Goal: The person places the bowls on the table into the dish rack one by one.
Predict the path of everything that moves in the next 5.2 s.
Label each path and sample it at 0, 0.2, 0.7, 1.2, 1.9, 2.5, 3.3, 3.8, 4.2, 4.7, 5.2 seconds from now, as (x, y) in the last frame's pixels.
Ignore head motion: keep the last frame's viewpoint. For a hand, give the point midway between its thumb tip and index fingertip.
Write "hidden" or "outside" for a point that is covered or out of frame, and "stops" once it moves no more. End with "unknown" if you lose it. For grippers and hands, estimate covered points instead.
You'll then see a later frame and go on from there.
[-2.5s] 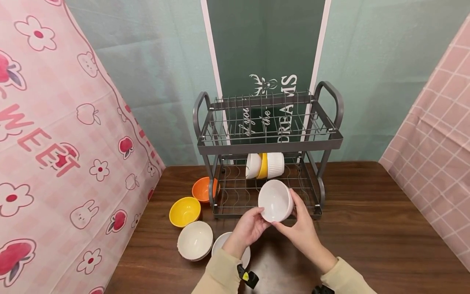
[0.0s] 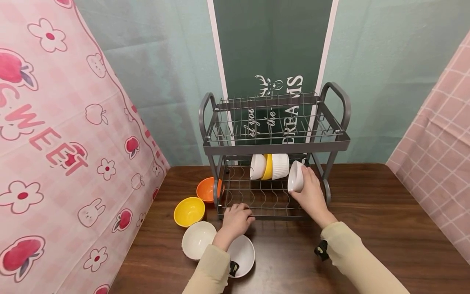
white bowl: (297, 177) (296, 176) (294, 173) (293, 169) (292, 165) (292, 164) (293, 164) stops
right hand: (303, 180) (302, 179) (300, 176) (300, 171) (296, 166) (294, 166) (296, 165) (299, 166) (298, 178) (297, 196) (295, 199)

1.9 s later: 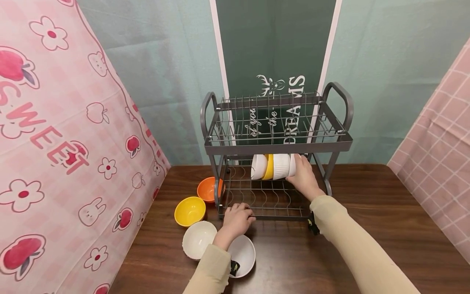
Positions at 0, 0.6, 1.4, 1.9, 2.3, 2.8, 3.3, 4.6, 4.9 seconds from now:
right hand: (298, 166) (295, 167) (297, 166) (300, 166) (300, 179) (298, 196) (296, 200) stops

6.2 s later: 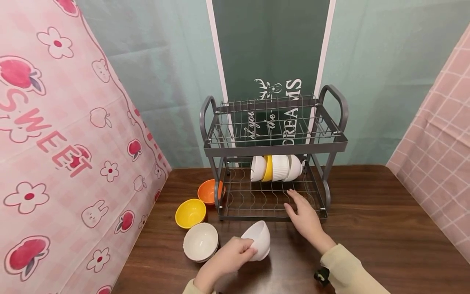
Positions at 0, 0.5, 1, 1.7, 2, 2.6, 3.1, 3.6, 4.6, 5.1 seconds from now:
white bowl: (256, 241) (255, 210) (259, 205) (260, 208) (262, 209) (263, 207) (268, 200) (269, 195) (261, 190) (261, 191)
left hand: (257, 258) (262, 228) (270, 225) (272, 235) (273, 236) (270, 227) (253, 216) (252, 221) stops
right hand: (292, 199) (278, 204) (272, 207) (270, 209) (270, 212) (268, 208) (272, 199) (273, 194) (263, 190) (262, 191)

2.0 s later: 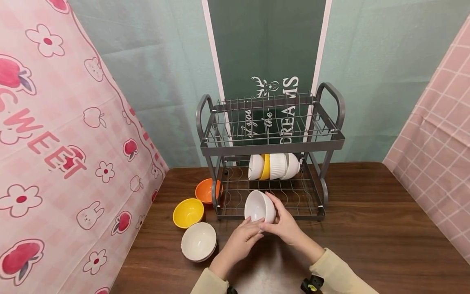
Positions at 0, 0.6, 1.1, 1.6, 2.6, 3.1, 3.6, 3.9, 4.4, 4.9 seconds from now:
white bowl: (260, 208) (261, 206) (266, 199) (267, 194) (259, 189) stops
left hand: (271, 234) (268, 226) (251, 215) (250, 220) stops
right hand: (268, 210) (266, 207) (270, 198) (271, 193) (261, 188) (260, 189) (259, 191) (259, 191) (261, 191) (265, 190)

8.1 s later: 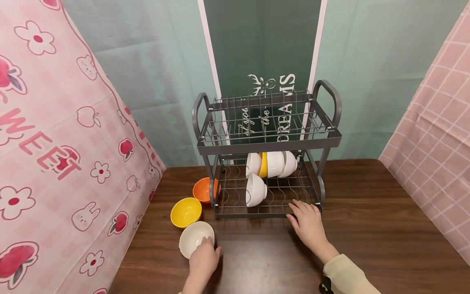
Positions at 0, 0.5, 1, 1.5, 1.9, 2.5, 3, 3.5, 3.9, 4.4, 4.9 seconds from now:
cream bowl with floral pattern: (197, 239) (197, 240) (196, 239) (195, 239) (199, 239) (198, 231) (207, 221) (231, 215) (245, 218) (254, 223) (258, 222)
left hand: (219, 248) (217, 248) (216, 250) (213, 249) (216, 248) (215, 240) (223, 231) (249, 226) (265, 236) (271, 248) (272, 246)
right hand: (294, 212) (295, 213) (295, 213) (295, 213) (295, 213) (289, 206) (271, 211) (261, 217) (261, 216) (265, 222) (267, 220)

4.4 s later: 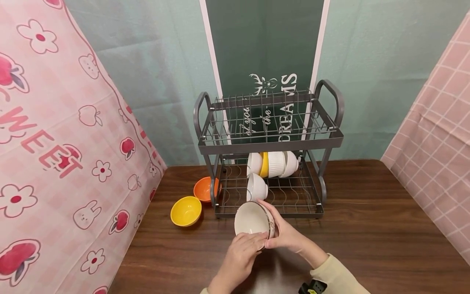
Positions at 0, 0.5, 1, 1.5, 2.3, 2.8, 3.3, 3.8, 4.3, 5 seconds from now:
cream bowl with floral pattern: (255, 223) (258, 222) (268, 216) (280, 203) (284, 195) (281, 193) (277, 189) (273, 187) stops
left hand: (271, 249) (273, 246) (264, 237) (247, 218) (247, 215) unknown
right hand: (266, 222) (268, 220) (279, 213) (291, 200) (294, 191) (287, 189) (282, 186) (274, 185) (270, 185) (269, 185)

